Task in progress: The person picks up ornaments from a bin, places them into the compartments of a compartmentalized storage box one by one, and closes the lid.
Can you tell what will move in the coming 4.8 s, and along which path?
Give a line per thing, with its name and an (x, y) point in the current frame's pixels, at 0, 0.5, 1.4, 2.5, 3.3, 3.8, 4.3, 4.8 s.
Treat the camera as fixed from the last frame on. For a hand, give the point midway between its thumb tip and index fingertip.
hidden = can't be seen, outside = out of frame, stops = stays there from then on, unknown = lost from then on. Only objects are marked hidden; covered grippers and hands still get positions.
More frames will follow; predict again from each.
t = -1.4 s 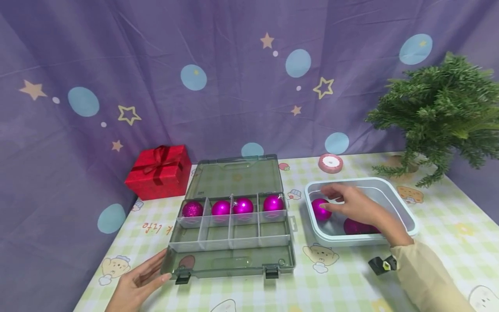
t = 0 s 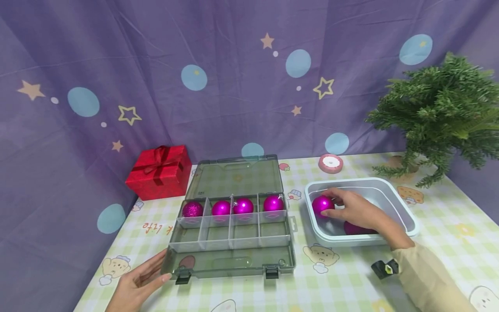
smooth magenta ball ornament: (323, 207) (327, 198) (308, 196) (276, 213) (274, 227) stops
right hand: (315, 205) (321, 197) (301, 196) (268, 212) (269, 217) (282, 210) (309, 204) (342, 201)

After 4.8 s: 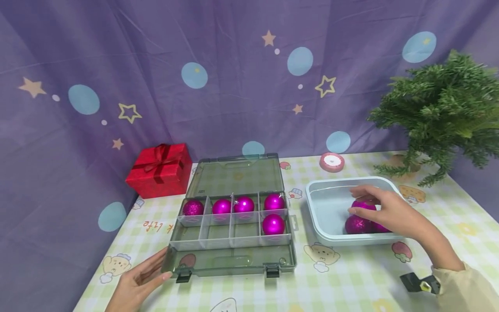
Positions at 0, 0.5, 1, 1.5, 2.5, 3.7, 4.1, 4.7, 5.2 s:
smooth magenta ball ornament: (363, 208) (363, 208) (363, 208) (362, 208) (354, 193) (307, 194) (292, 196) (265, 203) (248, 211)
right hand: (344, 200) (353, 197) (356, 200) (354, 206) (350, 191) (302, 192) (287, 195) (258, 201) (242, 210)

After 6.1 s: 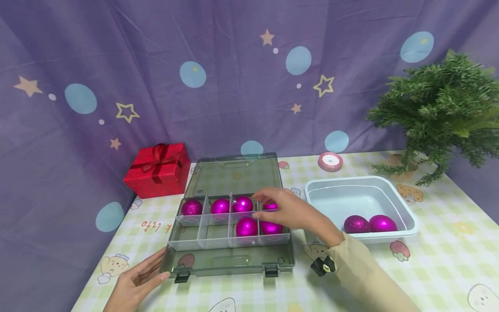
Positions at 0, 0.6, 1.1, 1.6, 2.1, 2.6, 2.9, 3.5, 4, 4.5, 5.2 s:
glittery magenta ball ornament: (356, 225) (356, 225) (356, 225) (356, 225) (356, 225) (356, 224) (356, 224) (350, 208) (339, 197) (320, 195) (286, 196)
right hand: (247, 207) (280, 199) (315, 196) (337, 201) (348, 211) (346, 221) (345, 225) (344, 204) (334, 194) (314, 191) (280, 194)

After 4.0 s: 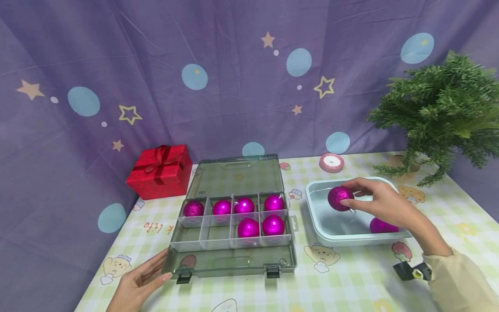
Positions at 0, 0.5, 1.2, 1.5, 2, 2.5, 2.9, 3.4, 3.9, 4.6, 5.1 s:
glittery magenta ball ornament: (340, 198) (321, 195) (287, 197) (274, 198) (256, 202) (239, 205) (224, 209) (213, 215) (216, 231) stops
right hand: (335, 195) (315, 193) (282, 195) (268, 195) (249, 200) (231, 203) (217, 207) (205, 212) (208, 212) (236, 203) (269, 198)

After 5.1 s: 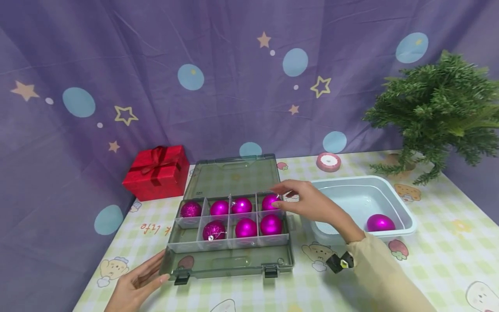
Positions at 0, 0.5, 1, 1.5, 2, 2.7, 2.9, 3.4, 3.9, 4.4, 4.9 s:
smooth magenta ball ornament: (380, 224) (380, 224) (380, 224) (380, 224) (380, 224) (377, 222) (377, 222) (372, 220) (363, 207) (347, 201) (328, 199)
right hand: (266, 198) (304, 191) (328, 193) (352, 199) (363, 205) (369, 215) (370, 217) (367, 220) (359, 205) (345, 199) (325, 197)

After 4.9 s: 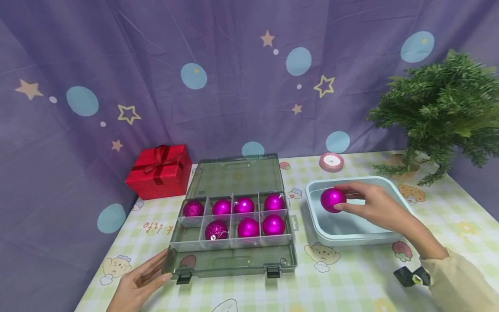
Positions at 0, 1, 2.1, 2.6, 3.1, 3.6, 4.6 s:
smooth magenta ball ornament: (333, 200) (308, 196) (265, 195) (245, 200) (222, 205) (203, 211) (185, 219)
right hand: (328, 197) (302, 193) (259, 192) (238, 196) (215, 202) (195, 207) (176, 215)

